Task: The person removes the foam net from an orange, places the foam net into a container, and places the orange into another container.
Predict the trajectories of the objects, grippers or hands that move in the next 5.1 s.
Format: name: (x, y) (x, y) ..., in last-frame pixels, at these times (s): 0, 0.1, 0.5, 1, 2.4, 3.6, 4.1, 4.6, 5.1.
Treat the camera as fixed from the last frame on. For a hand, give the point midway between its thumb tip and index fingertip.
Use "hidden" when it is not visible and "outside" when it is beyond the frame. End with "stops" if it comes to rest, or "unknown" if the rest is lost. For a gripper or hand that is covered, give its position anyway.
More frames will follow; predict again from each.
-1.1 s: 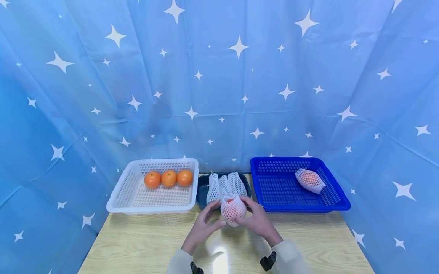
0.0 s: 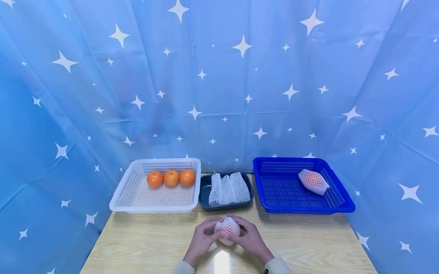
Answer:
left hand: (229, 226) (229, 227) (230, 229) (228, 226) (232, 231) (230, 226) (230, 231) stops

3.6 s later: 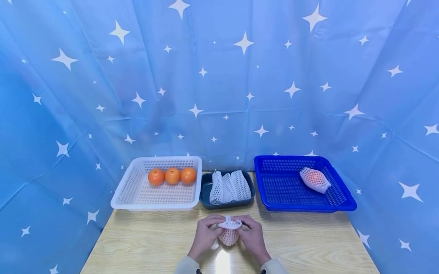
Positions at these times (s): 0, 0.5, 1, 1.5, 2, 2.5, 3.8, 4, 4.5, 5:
white foam net: (229, 231) (230, 228) (229, 228) (227, 228) (227, 228) (231, 220) (232, 183) stops
left hand: (231, 225) (231, 229) (230, 234) (231, 232) (230, 233) (231, 233) (231, 234) (231, 234) (231, 234) (229, 230)
right hand: (238, 223) (238, 224) (237, 225) (237, 226) (238, 224) (241, 215) (237, 178) (236, 181) (238, 173) (235, 174)

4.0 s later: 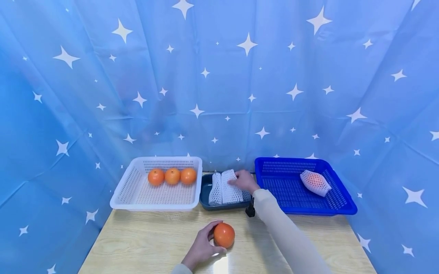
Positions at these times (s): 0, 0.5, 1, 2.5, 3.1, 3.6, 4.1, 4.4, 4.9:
orange: (224, 235) (224, 235) (222, 231) (177, 179) (182, 188) (185, 193) stops
left hand: (230, 236) (231, 236) (228, 231) (183, 180) (188, 188) (190, 194) (193, 194) (193, 194) (191, 188)
right hand: (237, 182) (238, 175) (236, 175) (198, 201) (196, 207) stops

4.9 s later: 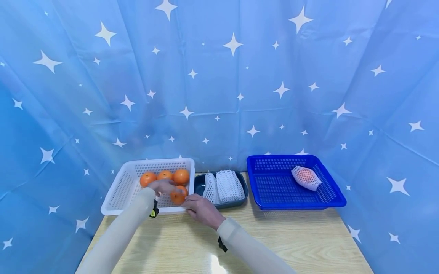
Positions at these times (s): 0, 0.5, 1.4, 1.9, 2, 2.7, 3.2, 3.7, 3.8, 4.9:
right hand: (188, 209) (189, 209) (207, 189) (241, 172) (248, 169) (286, 161) (303, 165) (308, 171) (308, 172) (309, 177)

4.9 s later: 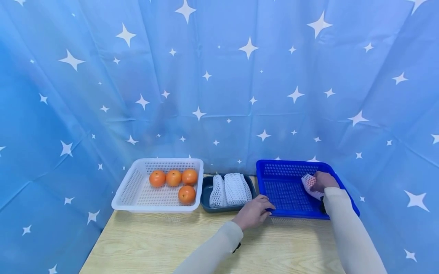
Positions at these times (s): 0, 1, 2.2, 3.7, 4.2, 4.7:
orange: (314, 184) (303, 174) (264, 184) (229, 230) (229, 233) (229, 236)
white foam net: (312, 186) (303, 175) (264, 186) (229, 231) stops
left hand: (279, 212) (279, 212) (239, 187) (230, 228) (233, 231) (232, 232)
right hand: (320, 185) (309, 170) (276, 181) (239, 231) (236, 229) (235, 229)

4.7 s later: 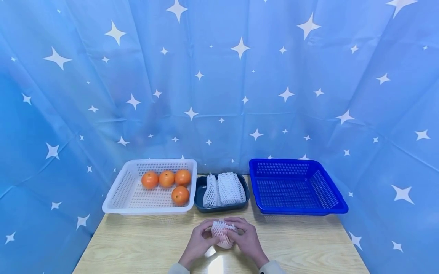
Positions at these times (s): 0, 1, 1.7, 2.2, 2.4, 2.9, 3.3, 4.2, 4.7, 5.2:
white foam net: (224, 233) (223, 232) (223, 232) (224, 234) (224, 232) (228, 227) (228, 227) (232, 215) (222, 188) (210, 183)
right hand: (230, 228) (234, 231) (231, 231) (234, 230) (236, 228) (233, 227) (234, 227) (239, 213) (228, 185) (214, 181)

